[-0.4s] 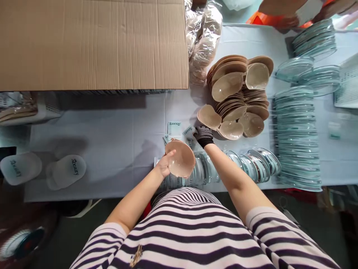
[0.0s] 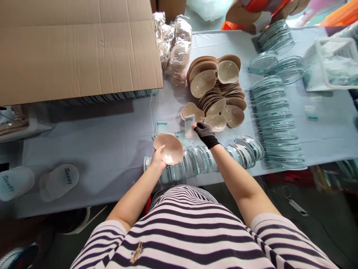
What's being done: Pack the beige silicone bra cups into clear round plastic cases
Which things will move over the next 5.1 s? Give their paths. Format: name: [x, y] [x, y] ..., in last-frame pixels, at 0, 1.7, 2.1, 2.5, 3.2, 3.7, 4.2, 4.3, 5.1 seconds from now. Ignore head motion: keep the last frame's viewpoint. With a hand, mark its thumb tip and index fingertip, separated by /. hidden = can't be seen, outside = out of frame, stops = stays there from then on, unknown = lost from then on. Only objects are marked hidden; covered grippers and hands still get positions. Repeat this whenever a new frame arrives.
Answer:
beige silicone bra cup pair: [169, 149] hidden [240, 176] [230, 177] [233, 166] [234, 167] [231, 162] [230, 163] [230, 158]
clear round plastic case: hidden [242, 168] [229, 161] [227, 161] [232, 166] [232, 165] [229, 162] [228, 163] [229, 158]
left hand: [166, 145]/[167, 144] [243, 167]/[239, 160] [230, 167]/[231, 167] [227, 164]/[229, 163] [229, 168]/[238, 150] [230, 167]/[238, 150] [225, 159]/[229, 155] [225, 159]/[231, 155] [229, 162]/[230, 153]

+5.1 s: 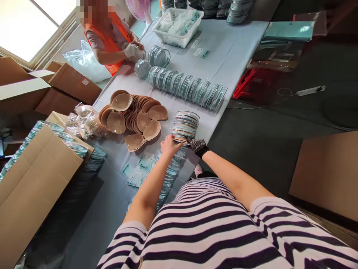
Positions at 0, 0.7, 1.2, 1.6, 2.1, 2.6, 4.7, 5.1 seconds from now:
beige silicone bra cup pair: [143, 137] [143, 137] [143, 137] [143, 137] [143, 137] [143, 137] [144, 184] [160, 204]
left hand: [181, 144]/[175, 138] [182, 144]/[176, 142] [183, 145]/[180, 141] [179, 144]/[180, 140] [178, 143]/[178, 143] [173, 160]/[172, 151] [140, 174]/[145, 177] [155, 195]/[160, 197]
right hand: [188, 143]/[187, 140] [189, 143]/[189, 144] [187, 140]/[187, 141] [183, 143]/[181, 139] [184, 142]/[182, 140] [183, 143]/[181, 137] [147, 166]/[149, 168] unknown

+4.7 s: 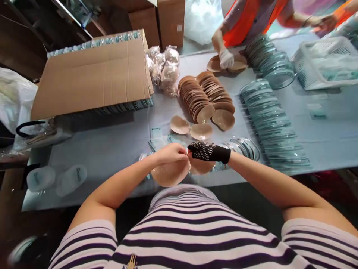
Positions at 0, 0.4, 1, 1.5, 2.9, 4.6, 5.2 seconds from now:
beige silicone bra cup pair: [185, 168] [185, 196] [183, 183] [184, 193] [170, 179] [194, 163] [244, 178]
small printed clear sachet: [175, 140] [175, 140] [175, 140] [175, 140] [175, 140] [194, 165] [234, 178]
left hand: [186, 157]/[185, 162] [180, 182]/[181, 186] [181, 175]/[184, 180] [183, 194]/[185, 194] [165, 153]/[167, 159] [189, 156]/[188, 154] [214, 161]/[216, 161]

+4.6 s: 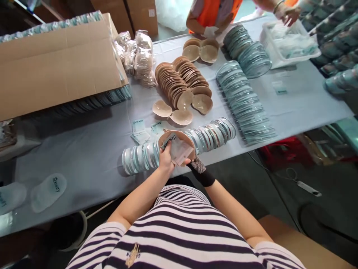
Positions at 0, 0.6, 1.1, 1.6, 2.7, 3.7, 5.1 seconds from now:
beige silicone bra cup pair: [177, 146] [222, 153] [200, 158] [198, 146] [198, 145] hidden hidden
small printed clear sachet: [178, 149] [220, 156] hidden hidden hidden hidden hidden
left hand: [171, 141]/[171, 140] [197, 143]/[199, 143] [193, 147]/[198, 144] [194, 148]/[199, 133] [196, 150]/[199, 142] [200, 139]/[200, 139] [159, 122]/[163, 112]
right hand: [184, 154]/[181, 142] [225, 162]/[226, 155] [203, 167]/[205, 156] [198, 147]/[200, 145] [201, 152]/[198, 152] [198, 154]/[200, 160] [159, 121]/[163, 120]

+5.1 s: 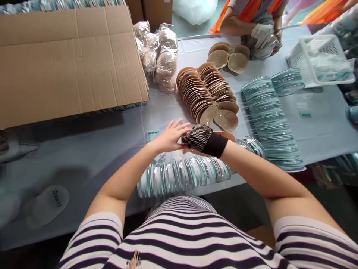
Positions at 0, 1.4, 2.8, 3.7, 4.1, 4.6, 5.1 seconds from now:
beige silicone bra cup pair: [201, 142] [224, 233] [196, 196] [167, 170] [166, 157] [187, 173] [201, 199]
small printed clear sachet: [177, 145] [177, 145] [177, 145] [171, 142] [183, 134] [189, 179] [201, 204]
left hand: [186, 147]/[191, 136] [218, 223]/[213, 225] [190, 181]/[193, 181] [161, 163]/[163, 160] [166, 157]/[164, 153] [182, 165]/[182, 161] [199, 198]/[196, 190]
right hand: [186, 146]/[189, 143] [220, 219]/[215, 215] [208, 176]/[206, 159] [175, 144]/[179, 139] [185, 134]/[185, 136] [202, 173]/[203, 155] [201, 199]/[198, 192]

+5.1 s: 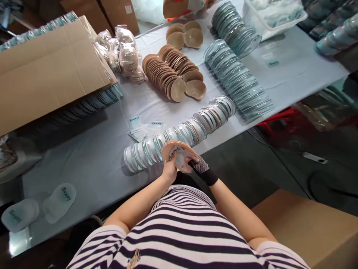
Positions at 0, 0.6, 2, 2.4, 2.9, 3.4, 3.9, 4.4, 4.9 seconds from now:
beige silicone bra cup pair: [180, 154] [212, 144] [193, 146] [192, 146] [186, 137] [187, 139] [188, 139] [190, 137] [190, 137]
small printed clear sachet: [181, 158] [208, 151] hidden hidden hidden hidden hidden hidden hidden
left hand: [176, 151]/[176, 149] [186, 141]/[189, 137] [185, 141]/[183, 141] [181, 140]/[180, 134] [183, 142]/[185, 126] [185, 143]/[186, 127] [187, 142]/[187, 136] stops
right hand: [183, 155]/[181, 152] [217, 154]/[215, 149] [198, 154]/[198, 145] [196, 154]/[196, 144] [185, 138]/[188, 135] [192, 145]/[192, 144] [189, 145]/[189, 147] [192, 142]/[190, 144] [192, 143]/[191, 144]

